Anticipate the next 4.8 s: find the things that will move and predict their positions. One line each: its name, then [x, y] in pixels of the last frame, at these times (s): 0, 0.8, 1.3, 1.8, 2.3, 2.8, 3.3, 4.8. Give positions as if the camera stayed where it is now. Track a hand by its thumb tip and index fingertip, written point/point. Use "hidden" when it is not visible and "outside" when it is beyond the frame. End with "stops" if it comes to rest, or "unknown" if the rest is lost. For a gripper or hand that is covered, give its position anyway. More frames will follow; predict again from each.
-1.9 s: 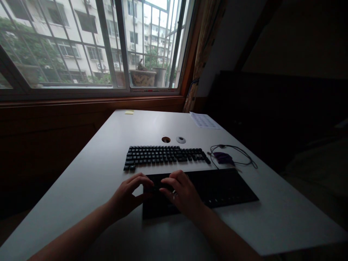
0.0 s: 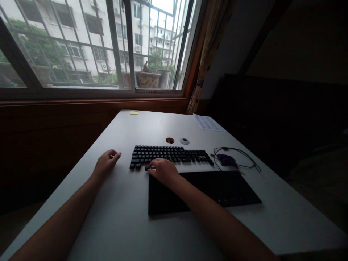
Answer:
wire keycap puller: [153, 168] [153, 172] [151, 175] [151, 173] [151, 174] [166, 155] [209, 196] [193, 192]
left hand: [121, 153]/[118, 158] [123, 154]/[120, 161] [122, 153]/[121, 161] [122, 154]/[121, 161] [122, 154]/[122, 161] [127, 157]/[125, 160] [148, 188]/[153, 185] [157, 196]/[163, 190]
right hand: [150, 170]/[150, 167] [148, 172]/[146, 169] [145, 174]/[143, 167] [145, 172]/[143, 165] [145, 173]/[143, 165] [164, 154]/[160, 160] [210, 180]/[210, 190] [204, 192]/[201, 190]

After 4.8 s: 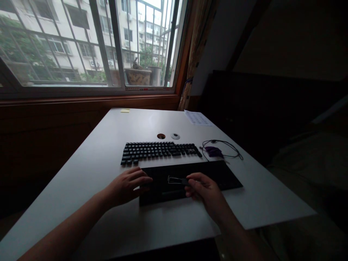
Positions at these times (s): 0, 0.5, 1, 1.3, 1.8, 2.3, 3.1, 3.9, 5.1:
wire keycap puller: [181, 181] [164, 188] [173, 191] [172, 195] [193, 184] [184, 181] [183, 187] [185, 186] [178, 191]
left hand: [147, 188]/[153, 182] [147, 186]/[151, 184] [147, 187]/[151, 188] [149, 190]/[154, 186] [161, 206]/[167, 195] [161, 201]/[168, 192] [161, 201]/[169, 190] [160, 201]/[167, 192] [160, 202]/[165, 191]
right hand: [190, 180]/[189, 179] [168, 192]/[165, 185] [173, 197]/[169, 188] [169, 197]/[166, 196] [193, 175]/[194, 183] [180, 170]/[182, 177] [180, 183]/[181, 190] [181, 183]/[184, 189] [176, 187]/[182, 203]

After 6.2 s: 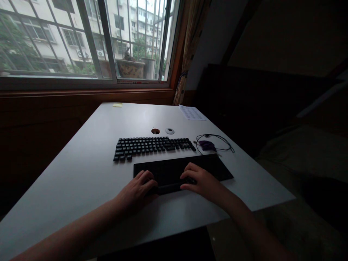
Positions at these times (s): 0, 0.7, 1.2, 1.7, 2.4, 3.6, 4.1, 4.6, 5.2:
wire keycap puller: [186, 181] [185, 183] [185, 185] [185, 183] [187, 185] [188, 194] hidden hidden [165, 154]
black spacebar keycap: [169, 187] [171, 188] [171, 188] [171, 186] [171, 188] [172, 189] [171, 186] [160, 165] [149, 156]
left hand: [155, 194]/[157, 188] [159, 192]/[159, 191] [159, 192]/[158, 191] [160, 191]/[159, 190] [160, 194]/[159, 190] [159, 196]/[159, 194] [156, 190]/[159, 187] [146, 172]/[148, 167] [120, 150]/[120, 148]
right hand: [182, 186]/[183, 181] [185, 188]/[183, 185] [185, 187]/[183, 185] [184, 185]/[182, 182] [186, 187]/[182, 184] [187, 191]/[182, 187] [186, 187]/[182, 181] [175, 168]/[173, 163] [159, 156]/[158, 153]

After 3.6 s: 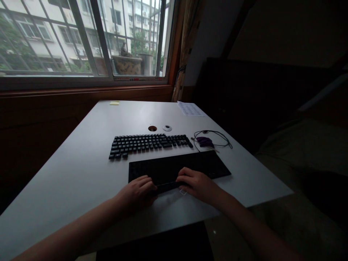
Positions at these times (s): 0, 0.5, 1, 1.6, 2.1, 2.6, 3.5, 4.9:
wire keycap puller: [183, 191] hidden hidden [161, 151] [156, 160] [153, 160] [150, 162] [150, 162]
black spacebar keycap: [166, 186] [165, 183] [154, 162] [145, 154] [143, 155] stops
left hand: [154, 193]/[154, 191] [151, 188]/[154, 184] [140, 169]/[142, 164] [114, 148]/[115, 146] [130, 161]/[135, 158] [137, 166]/[139, 157] [139, 169]/[139, 160] [139, 169]/[139, 158]
right hand: [182, 187]/[177, 183] [181, 184]/[177, 178] [170, 165]/[168, 160] [155, 154]/[155, 151] [155, 156]/[150, 153] [152, 158]/[148, 153] [148, 162]/[147, 153] [148, 162]/[146, 152]

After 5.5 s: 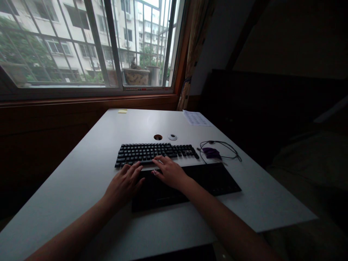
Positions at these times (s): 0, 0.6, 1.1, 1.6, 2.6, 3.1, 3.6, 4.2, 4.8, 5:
wire keycap puller: [156, 172] [201, 168] [210, 189] [204, 191] [201, 189] [190, 183] [160, 194] [170, 193] [193, 186] [203, 186]
left hand: [143, 180]/[144, 168] [148, 189]/[154, 185] [149, 194]/[156, 192] [149, 196]/[157, 195] [151, 209]/[160, 208] [150, 201]/[157, 200] [147, 198]/[154, 197] [147, 190]/[150, 190] [151, 204]/[160, 190] [150, 209]/[162, 191]
right hand: [154, 172]/[152, 161] [202, 160]/[195, 164] [217, 178]/[212, 182] [206, 184]/[206, 189] [203, 183]/[204, 190] [188, 183]/[195, 191] [160, 196]/[163, 196] [170, 199]/[167, 191] [197, 177]/[193, 183] [205, 177]/[202, 184]

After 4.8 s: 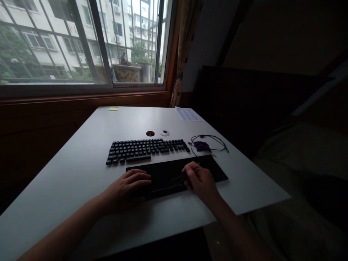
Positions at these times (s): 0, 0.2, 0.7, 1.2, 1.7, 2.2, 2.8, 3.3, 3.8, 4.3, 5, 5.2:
wire keycap puller: [183, 177] [192, 177] [187, 178] [189, 177] [189, 175] [189, 176] [157, 174] [154, 178] [154, 178] [154, 178] [156, 183] [156, 183]
small black keycap: hidden hidden hidden hidden [184, 184] [184, 184] [152, 184] [148, 186] [145, 183] stops
right hand: [186, 168]/[183, 174] [194, 168]/[192, 174] [181, 175]/[183, 182] [187, 171]/[186, 179] [190, 168]/[188, 176] [190, 167]/[188, 175] [157, 167]/[156, 174] [155, 170]/[154, 178] [157, 169]/[156, 177] [153, 178]/[150, 177] [148, 185]/[147, 178] [148, 185]/[147, 177]

